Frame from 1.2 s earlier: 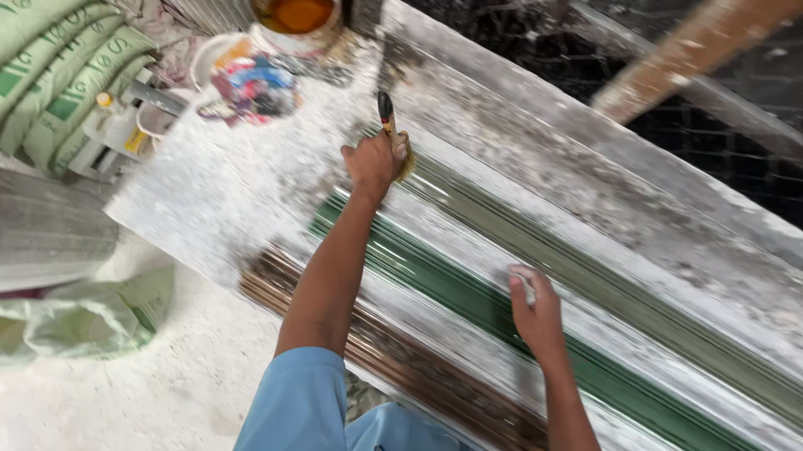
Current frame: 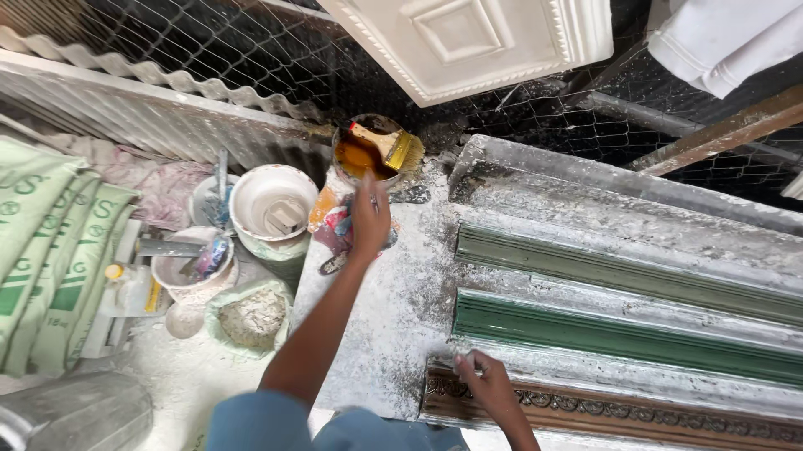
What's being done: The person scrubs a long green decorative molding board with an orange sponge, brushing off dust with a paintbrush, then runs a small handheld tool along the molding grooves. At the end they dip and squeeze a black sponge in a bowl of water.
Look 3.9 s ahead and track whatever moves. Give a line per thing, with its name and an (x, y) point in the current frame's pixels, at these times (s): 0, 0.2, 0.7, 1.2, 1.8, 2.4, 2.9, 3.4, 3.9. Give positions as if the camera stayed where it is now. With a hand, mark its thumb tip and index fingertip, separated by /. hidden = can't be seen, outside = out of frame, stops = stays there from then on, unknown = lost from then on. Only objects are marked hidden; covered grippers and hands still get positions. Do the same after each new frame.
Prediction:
left hand: (386, 179)/(371, 160) (391, 383)/(390, 391) outside outside (263, 405)/(263, 410) (243, 420)/(256, 414) (259, 414)/(257, 402) outside/(207, 442) outside
right hand: (461, 363)/(463, 376) (456, 412)/(455, 417) outside outside/(389, 446) (356, 415)/(348, 430) (341, 440)/(342, 435) (344, 430)/(350, 427) (388, 443)/(390, 434) (367, 427)/(363, 441)

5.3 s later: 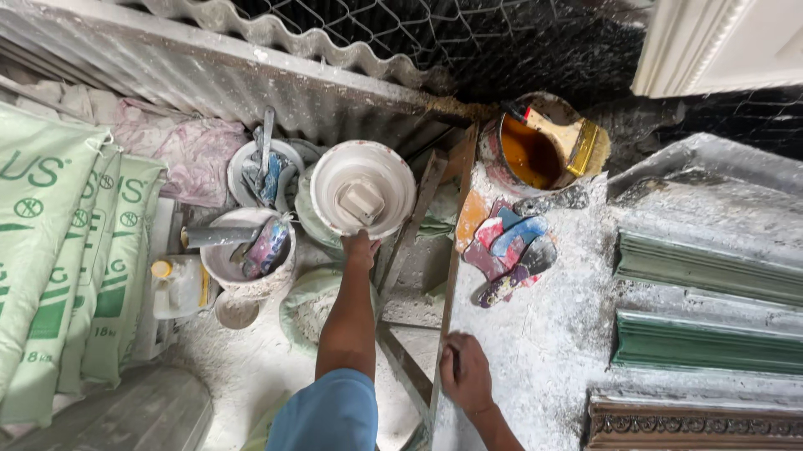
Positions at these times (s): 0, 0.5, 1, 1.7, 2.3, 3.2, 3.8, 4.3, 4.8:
white plastic mixing bowl: (363, 190) (343, 250) (474, 331) (520, 348) (539, 367) stops
plaster-coated black sponge pad: (360, 202) (360, 202) (360, 202) (438, 291) (465, 289) (455, 268) (453, 265) (449, 252) (458, 259)
left hand: (369, 213)/(348, 206) (327, 303)/(311, 279) (450, 428)/(429, 398) (471, 415)/(414, 396) (543, 394)/(477, 356) (493, 325)/(480, 289) (511, 315)/(462, 293) (552, 335)/(494, 302) (557, 350)/(503, 310)
right hand: (449, 350)/(448, 339) (444, 327)/(440, 322) (550, 312)/(548, 277) (485, 369)/(477, 300) (560, 381)/(530, 298) (548, 295)/(495, 288) (545, 291)/(493, 308) (523, 293)/(489, 314) (533, 340)/(515, 280)

